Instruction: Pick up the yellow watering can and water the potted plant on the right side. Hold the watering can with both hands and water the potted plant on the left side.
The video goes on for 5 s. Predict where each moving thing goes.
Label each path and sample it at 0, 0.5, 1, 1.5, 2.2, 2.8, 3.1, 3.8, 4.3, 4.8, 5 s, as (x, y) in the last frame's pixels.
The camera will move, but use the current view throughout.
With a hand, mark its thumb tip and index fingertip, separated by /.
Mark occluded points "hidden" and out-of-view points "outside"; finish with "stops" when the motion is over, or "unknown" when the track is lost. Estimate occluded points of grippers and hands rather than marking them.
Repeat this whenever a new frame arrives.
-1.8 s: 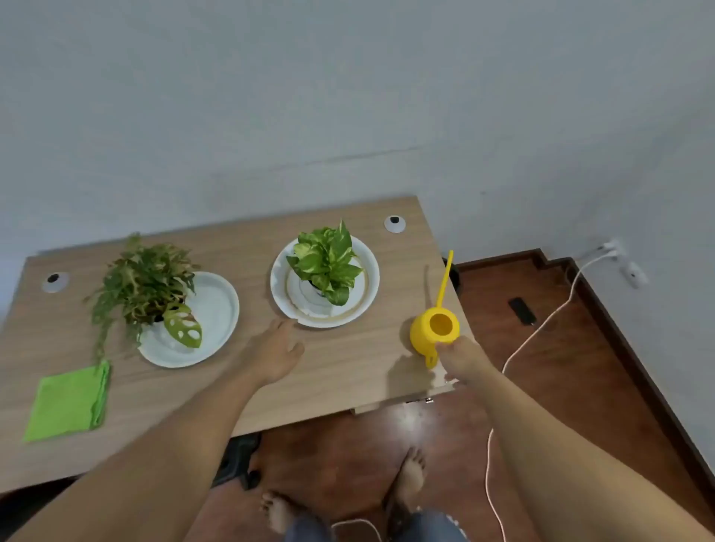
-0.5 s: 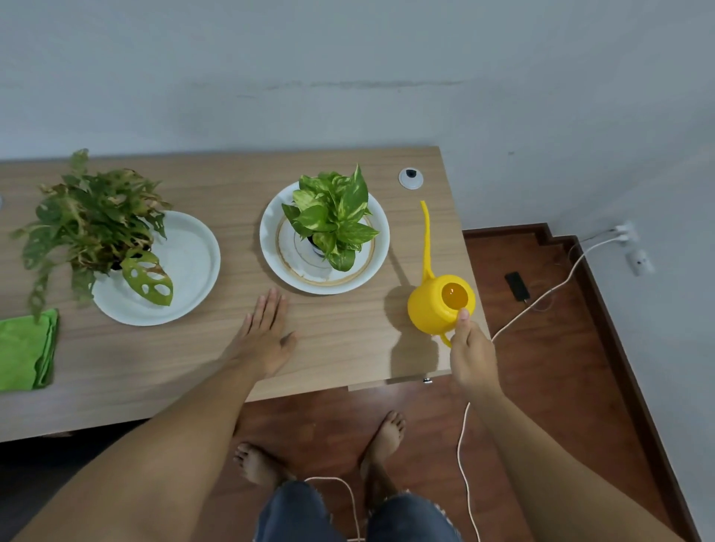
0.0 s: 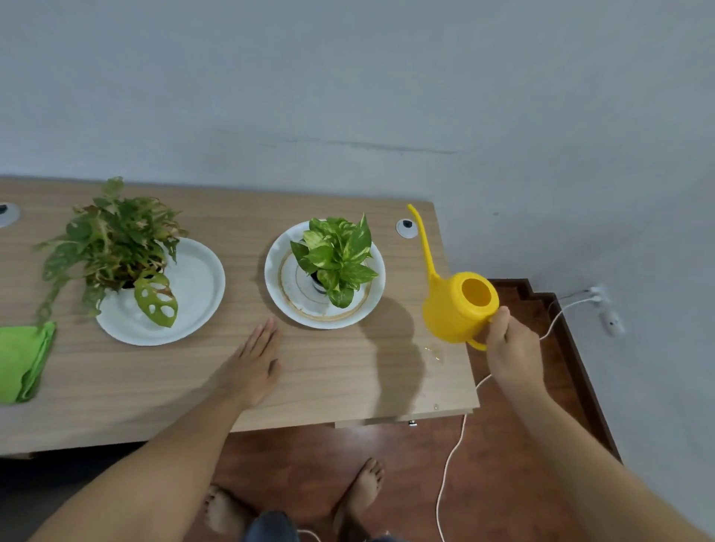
yellow watering can: (459, 307) (465, 268) (473, 259) (469, 286) (477, 284) (445, 293) (464, 307) (415, 309) (291, 300) (210, 286) (207, 295)
left hand: (279, 356)/(276, 326) (281, 360)/(272, 329) (282, 359)/(270, 328) (281, 357)/(270, 326) (283, 356)/(271, 326) (280, 358)/(273, 327) (278, 357)/(272, 326) (252, 358)/(245, 349) (254, 346)/(244, 295) (198, 327)/(194, 288) (195, 335)/(191, 299)
right hand: (507, 307)/(494, 345) (515, 258)/(525, 290) (520, 236)/(538, 270) (517, 261)/(538, 294) (525, 266)/(540, 296) (492, 273)/(506, 307) (511, 290)/(521, 324) (468, 303)/(469, 342) (337, 279)/(343, 317) (242, 263)/(242, 307) (223, 268)/(232, 307)

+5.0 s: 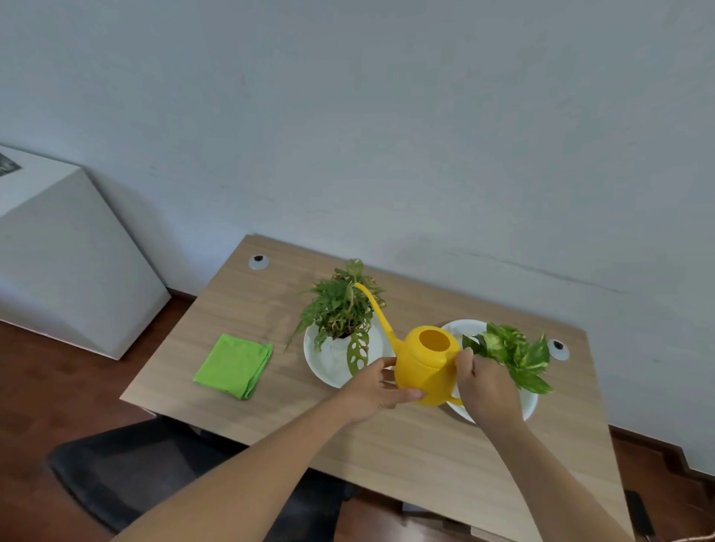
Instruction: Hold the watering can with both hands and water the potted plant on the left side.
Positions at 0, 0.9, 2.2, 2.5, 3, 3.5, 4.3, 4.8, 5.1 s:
yellow watering can: (427, 364) (450, 353) (458, 421) (456, 414) (430, 396) (430, 400) (554, 494) (588, 506) (588, 500)
left hand: (422, 394)/(404, 363) (442, 372)/(429, 354) (449, 446)/(435, 417) (447, 441)/(432, 407) (420, 426)/(409, 385) (431, 436)/(420, 381) (564, 528)/(554, 464) (592, 531)/(588, 473) (582, 519)/(586, 469)
right hand: (465, 350)/(464, 383) (488, 344)/(482, 371) (503, 422)/(504, 459) (498, 416)/(500, 453) (468, 400)/(459, 439) (457, 413)/(445, 442) (608, 525)/outside (638, 541)/outside (635, 533)/outside

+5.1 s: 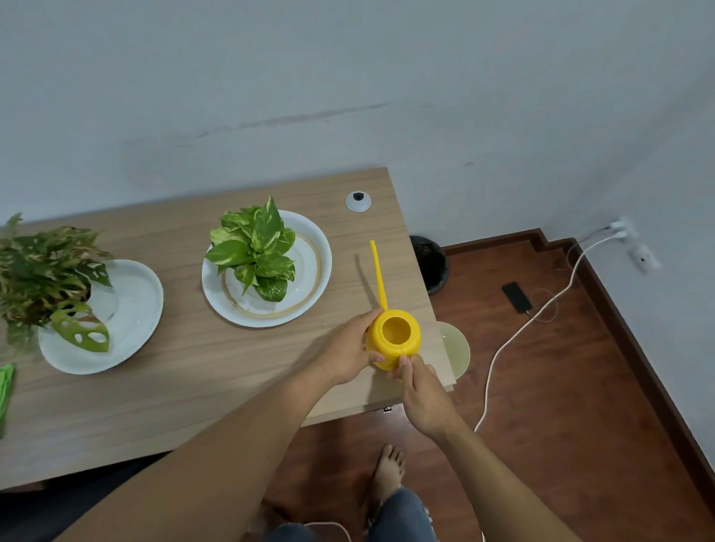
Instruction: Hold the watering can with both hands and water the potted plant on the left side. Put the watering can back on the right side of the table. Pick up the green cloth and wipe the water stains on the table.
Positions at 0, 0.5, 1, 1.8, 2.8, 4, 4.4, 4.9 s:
folded green cloth: (6, 393) (6, 393) (6, 393) (6, 393) (13, 402) (188, 388) (226, 371) (221, 320)
left hand: (375, 364)/(378, 314) (367, 350)/(361, 309) (253, 357)/(260, 328) outside outside (76, 418)/(60, 383) (130, 405)/(127, 369) (147, 391)/(140, 356)
right hand: (407, 356)/(397, 376) (404, 350)/(410, 361) (332, 336)/(356, 316) (48, 375)/(79, 347) outside (147, 416)/(154, 369) (177, 388)/(185, 350) (168, 334)/(179, 302)

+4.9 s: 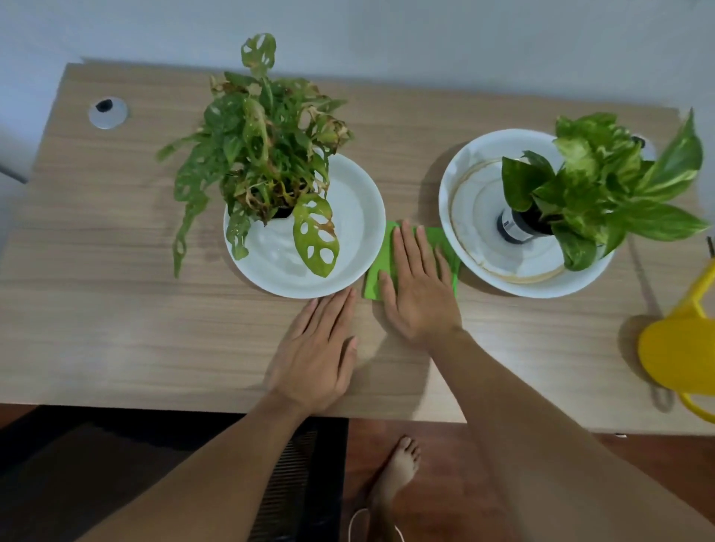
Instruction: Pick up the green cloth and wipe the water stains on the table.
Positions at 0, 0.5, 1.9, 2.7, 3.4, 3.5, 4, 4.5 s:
folded green cloth: (411, 263) (445, 331) (563, 345) (634, 272) (608, 373) (607, 363) (529, 364) (547, 341)
left hand: (352, 336)/(348, 289) (352, 335)/(349, 288) (449, 327)/(437, 274) (447, 325)/(437, 275) (447, 328)/(438, 276) (447, 328)/(438, 276) (448, 327)/(439, 275) (439, 323)/(438, 276)
right hand: (389, 271)/(403, 230) (421, 342)/(434, 296) (542, 346)/(577, 310) (606, 265)/(634, 243) (590, 384)/(608, 338) (590, 373)/(606, 327) (507, 379)/(521, 330) (518, 349)/(542, 306)

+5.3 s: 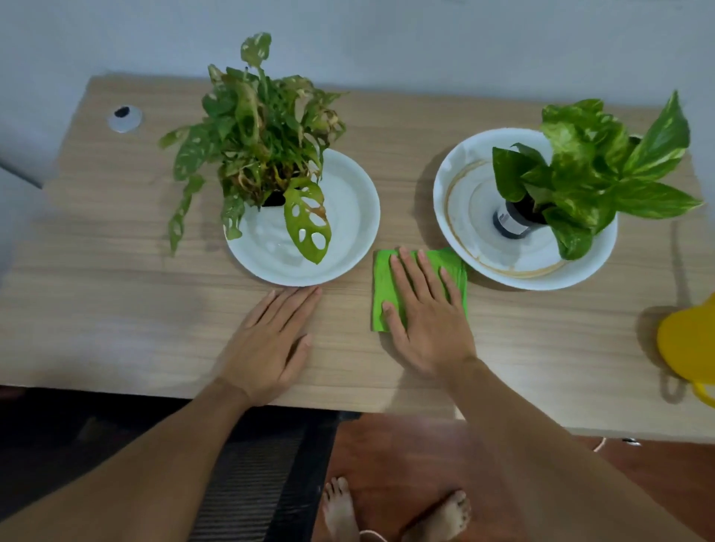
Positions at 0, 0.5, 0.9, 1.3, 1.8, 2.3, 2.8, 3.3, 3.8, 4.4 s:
folded green cloth: (419, 289) (406, 209) (427, 326) (424, 265) (393, 330) (273, 351) (214, 321) (206, 298) (153, 289) (124, 294)
left hand: (308, 333)/(314, 286) (303, 334)/(312, 285) (301, 331)/(312, 285) (301, 332)/(313, 286) (204, 328)/(206, 282) (171, 318)/(152, 268) (149, 310)/(134, 265) (142, 305)/(130, 262) (82, 292)/(75, 251) (70, 287)/(78, 252)
right hand: (391, 301)/(400, 255) (376, 222)/(380, 186) (400, 340)/(409, 291) (399, 269)/(423, 231) (367, 346)/(370, 296) (270, 381)/(248, 334) (201, 349)/(195, 300) (191, 319)/(193, 269) (133, 309)/(149, 261) (96, 317)/(123, 265)

